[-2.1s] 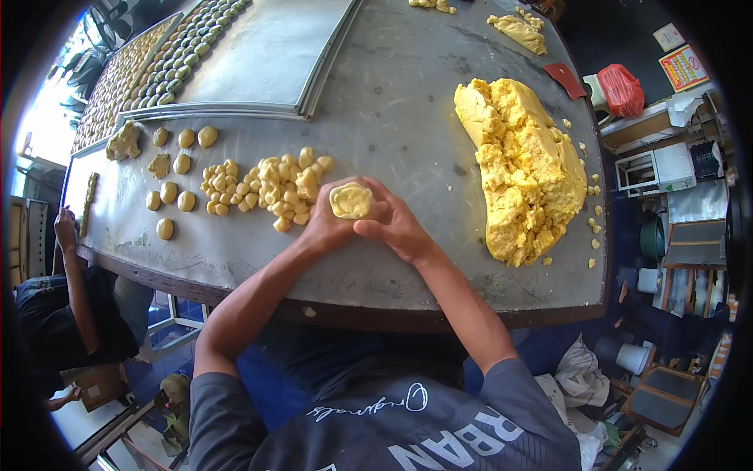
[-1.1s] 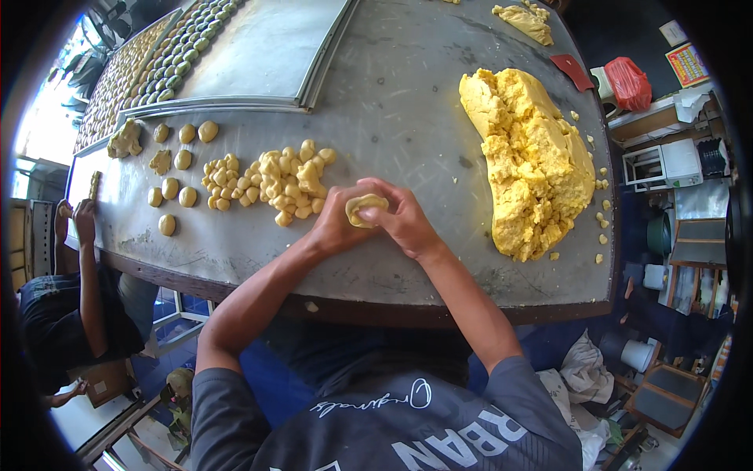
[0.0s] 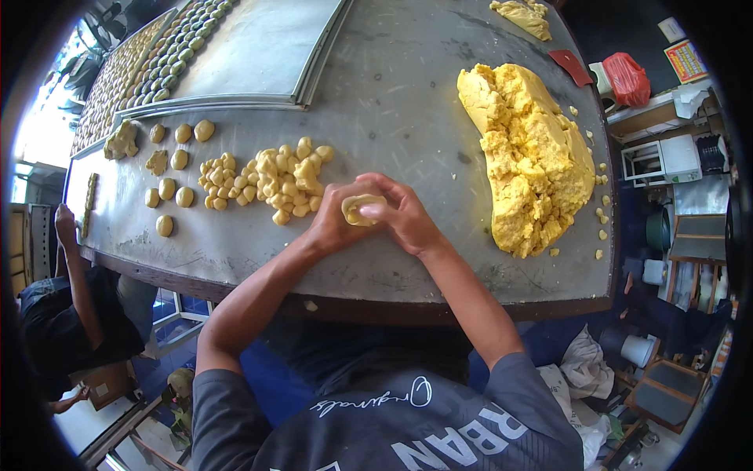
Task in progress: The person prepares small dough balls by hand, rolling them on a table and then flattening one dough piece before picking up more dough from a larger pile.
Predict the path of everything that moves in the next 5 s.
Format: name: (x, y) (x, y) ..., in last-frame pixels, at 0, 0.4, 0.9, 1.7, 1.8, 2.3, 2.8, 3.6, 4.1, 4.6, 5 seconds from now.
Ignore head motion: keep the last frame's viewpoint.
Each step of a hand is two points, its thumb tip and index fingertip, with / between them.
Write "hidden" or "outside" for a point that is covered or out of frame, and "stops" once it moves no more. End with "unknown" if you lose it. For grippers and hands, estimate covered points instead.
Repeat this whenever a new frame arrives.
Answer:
round pale yellow dough piece: (362, 210) (353, 200) (350, 199) (351, 201) (352, 201) (350, 196) (358, 203) (355, 199) (361, 203) stops
right hand: (367, 209)/(356, 183) (383, 186)/(364, 172) (375, 185)/(352, 176) (369, 193)/(354, 175) (370, 193)/(353, 174) (355, 229)/(358, 171) (364, 223)/(359, 178) (369, 204)/(359, 172) (361, 202)/(359, 174) (381, 187)/(360, 170) (365, 200)/(360, 177)

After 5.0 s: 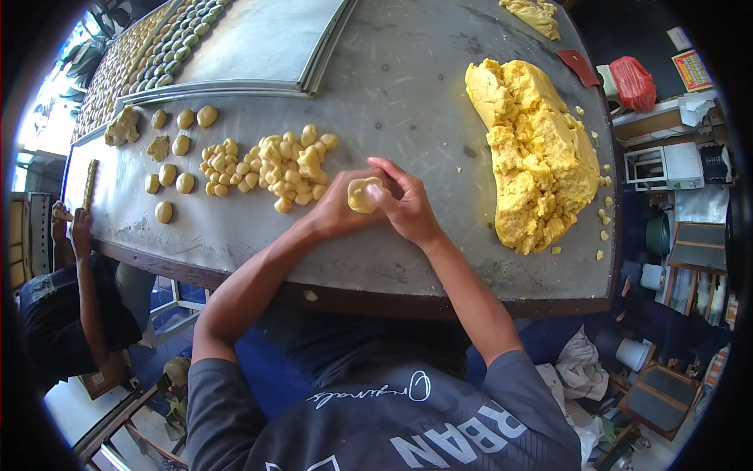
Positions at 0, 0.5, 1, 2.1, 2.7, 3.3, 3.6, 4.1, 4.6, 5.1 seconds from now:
round pale yellow dough piece: (365, 195) (364, 198) (368, 203) (374, 220) (373, 217) (376, 207) (376, 201) (376, 201) (371, 197) (371, 197)
left hand: (391, 209)/(386, 195) (394, 209)/(384, 198) (394, 216)/(385, 205) (392, 226)/(391, 212) (393, 226)/(390, 211) (390, 220)/(389, 204) (387, 215)/(390, 195) (387, 213)/(387, 196) (389, 215)/(379, 200) (387, 213)/(379, 200)
right hand: (369, 189)/(365, 166) (374, 182)/(362, 161) (377, 187)/(365, 157) (367, 214)/(359, 164) (374, 217)/(365, 159) (366, 216)/(369, 155) (362, 216)/(372, 154) (366, 203)/(374, 153) (362, 220)/(369, 160) (366, 199)/(370, 161)

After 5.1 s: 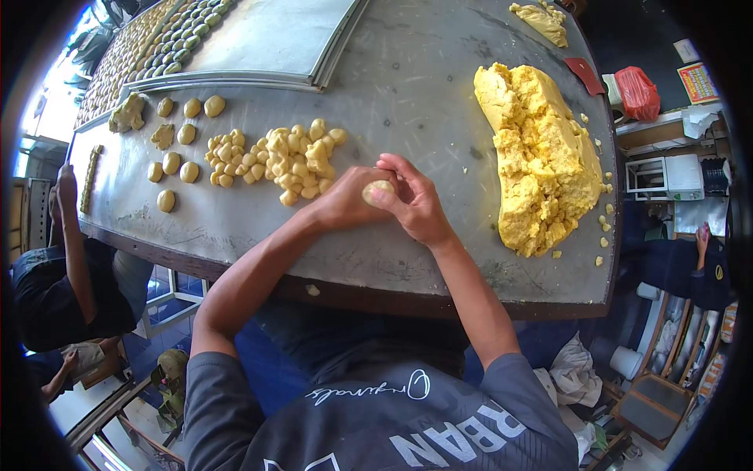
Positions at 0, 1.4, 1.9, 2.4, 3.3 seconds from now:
right hand: (374, 195)/(379, 158) (382, 192)/(388, 148) (384, 192)/(392, 147) (374, 214)/(381, 153) (379, 195)/(381, 153)

